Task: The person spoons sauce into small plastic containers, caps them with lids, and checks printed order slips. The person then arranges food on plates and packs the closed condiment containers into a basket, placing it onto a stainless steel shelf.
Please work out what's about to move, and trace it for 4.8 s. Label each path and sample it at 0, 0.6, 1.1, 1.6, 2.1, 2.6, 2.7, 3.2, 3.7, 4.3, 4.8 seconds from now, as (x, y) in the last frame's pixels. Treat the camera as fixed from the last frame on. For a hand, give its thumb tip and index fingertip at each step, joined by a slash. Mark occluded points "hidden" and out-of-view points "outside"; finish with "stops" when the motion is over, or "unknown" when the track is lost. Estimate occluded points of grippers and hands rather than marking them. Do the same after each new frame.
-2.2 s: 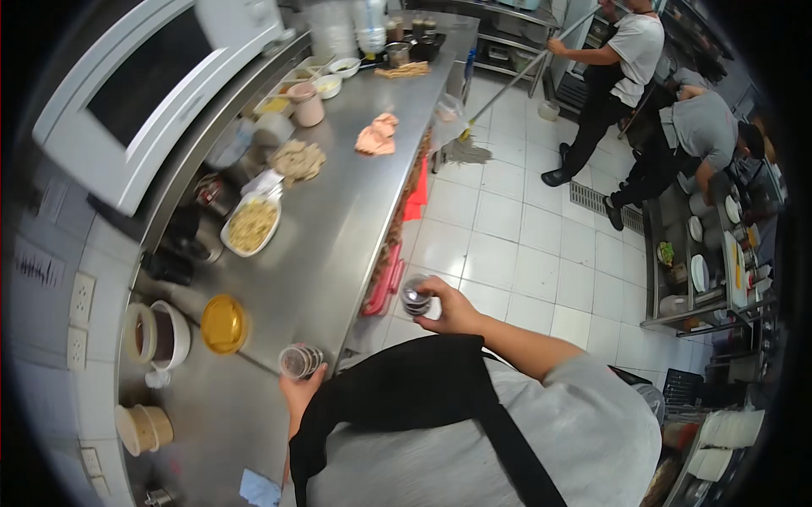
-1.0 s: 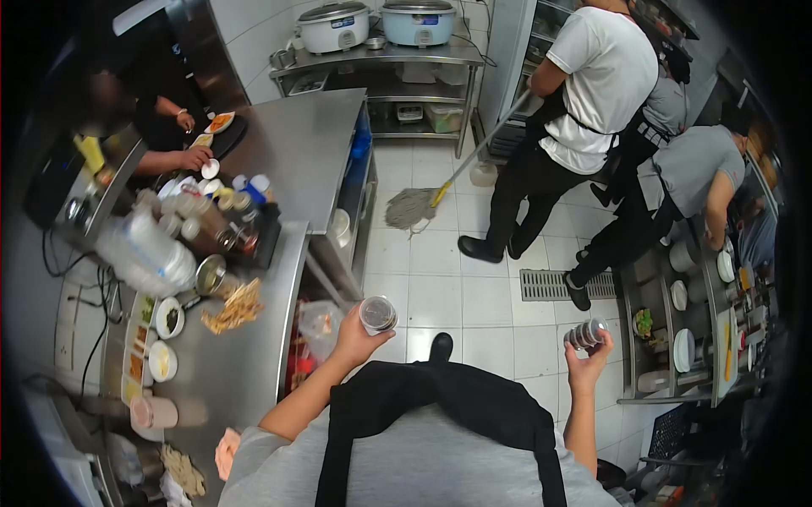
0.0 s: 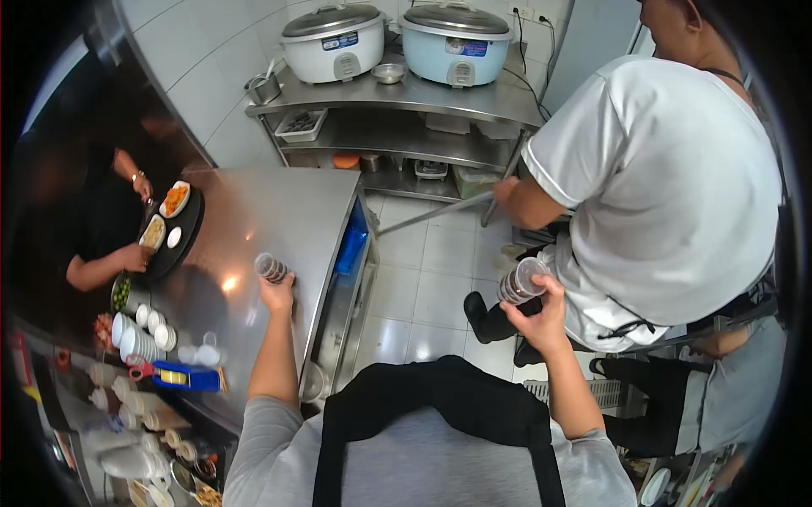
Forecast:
stack of lidded sauce cups: (270, 267) (255, 204) stops
stack of lidded sauce cups: (523, 281) (489, 210) (474, 177) (457, 159) (460, 158) (471, 159) (479, 164) (506, 175) (346, 198) (315, 246) (313, 251)
white plastic basket: (301, 124) (301, 124) (301, 124) (296, 135) (303, 148) (341, 151) (357, 146) (421, 151) (415, 180) (289, 276) (284, 274)
left hand: (291, 275)/(273, 267) (269, 213)/(247, 219) (311, 128)/(311, 135) (297, 134)/(299, 138) (304, 142)/(306, 145) (343, 161)/(343, 162) (361, 158)/(359, 158) (413, 178)/(411, 177) (392, 233)/(382, 210) (284, 332)/(269, 314) (278, 326)/(263, 307)
right hand: (506, 305)/(538, 279) (472, 219)/(492, 188) (455, 178)/(473, 152) (435, 159)/(452, 138) (439, 157)/(454, 135) (452, 154)/(468, 132) (459, 158)/(478, 137) (488, 178)/(509, 153) (362, 215)/(338, 163) (314, 266)/(306, 232) (314, 272)/(303, 243)

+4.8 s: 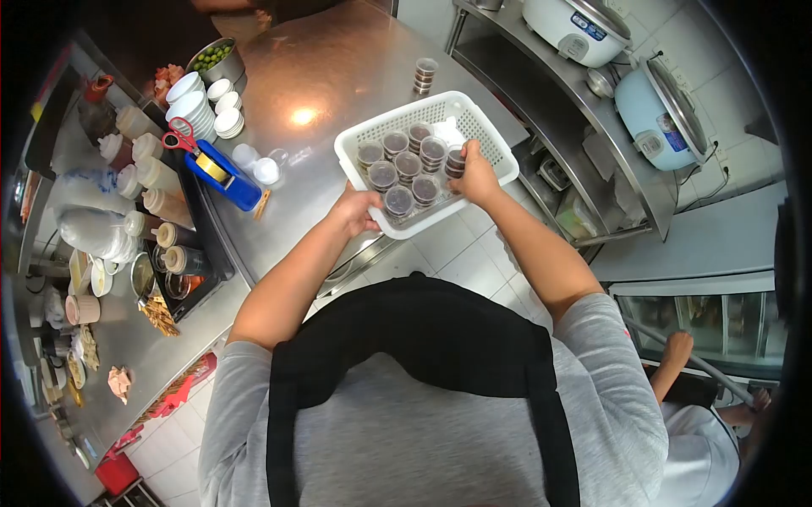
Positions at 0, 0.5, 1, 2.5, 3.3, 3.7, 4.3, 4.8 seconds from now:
stack of lidded sauce cups: (424, 76) (424, 76) (424, 76) (424, 76) (419, 72) (453, 64) (455, 146) (457, 126)
stack of lidded sauce cups: (457, 164) (459, 175) (447, 176) stops
left hand: (384, 204)/(375, 172) (383, 204)/(373, 173) (376, 183)/(347, 141) (333, 151)/(321, 127) (302, 219)/(281, 206) (301, 220)/(282, 206) (306, 228)/(285, 209) (303, 232)/(280, 213)
right hand: (450, 184)/(466, 153) (459, 163)/(467, 159) (458, 172)/(462, 151) (447, 101)/(448, 81) (418, 86)/(419, 64) (451, 86)/(449, 56) (460, 161)/(470, 132) (470, 118)/(470, 120)

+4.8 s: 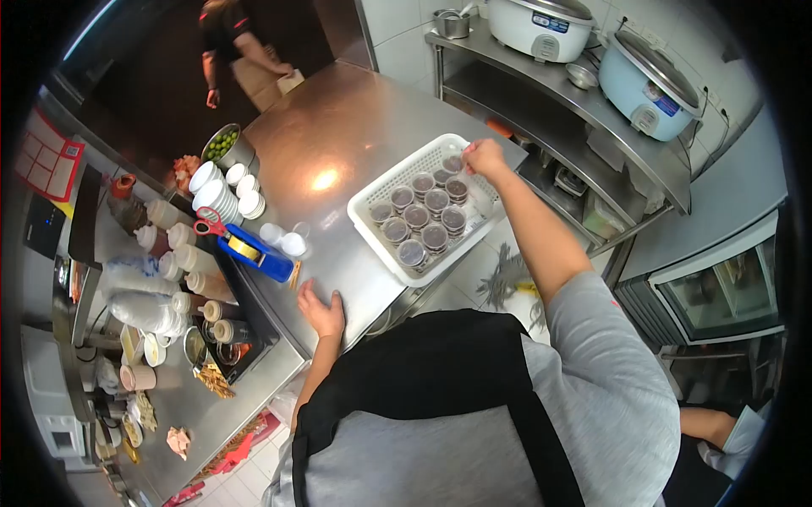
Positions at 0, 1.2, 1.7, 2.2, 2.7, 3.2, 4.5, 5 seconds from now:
white plastic basket: (426, 209) (480, 168) (564, 129) (562, 142) (491, 96) (474, 84) (482, 80) (482, 80)
left hand: (335, 295)/(311, 281) (444, 228)/(441, 209) (442, 141)/(433, 126) (448, 122)/(437, 107) (449, 122)/(435, 110) (448, 120)/(433, 108) (396, 372)/(380, 372) (206, 459)/(187, 473)
right hand: (462, 156)/(463, 158) (504, 200)/(509, 193) (592, 164)/(589, 160) (584, 173)/(585, 169) (511, 111)/(511, 114) (486, 95)/(486, 99) (362, 300)/(358, 300) (317, 312)/(304, 300)

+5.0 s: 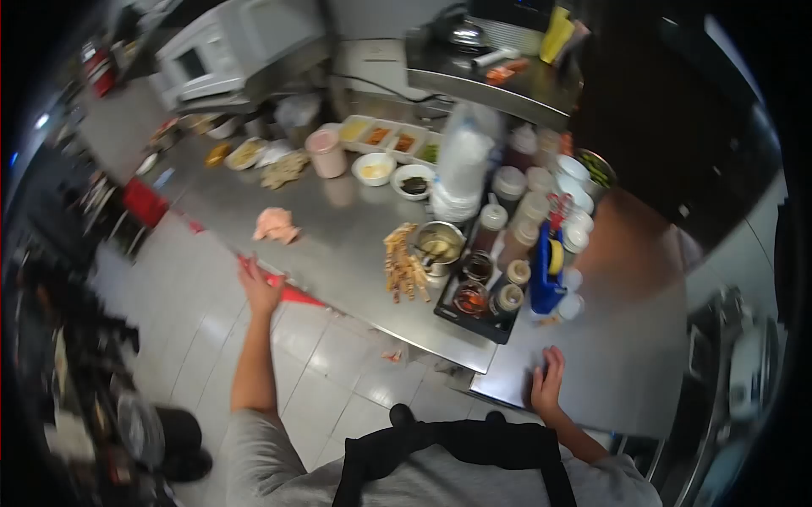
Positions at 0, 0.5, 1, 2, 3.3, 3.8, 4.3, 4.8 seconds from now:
pink cloth: (275, 226) hidden hidden hidden (567, 470) (555, 460) (542, 448) (527, 434)
left hand: (283, 278)/(249, 257) (287, 239)/(283, 223) (409, 380)/(413, 372) (364, 438)/(362, 436) (555, 467)/(562, 459) (411, 414)/(405, 414) (374, 433)/(370, 433) (499, 437)/(509, 431)
right hand: (539, 369)/(546, 353) (619, 500)/(624, 498) unknown

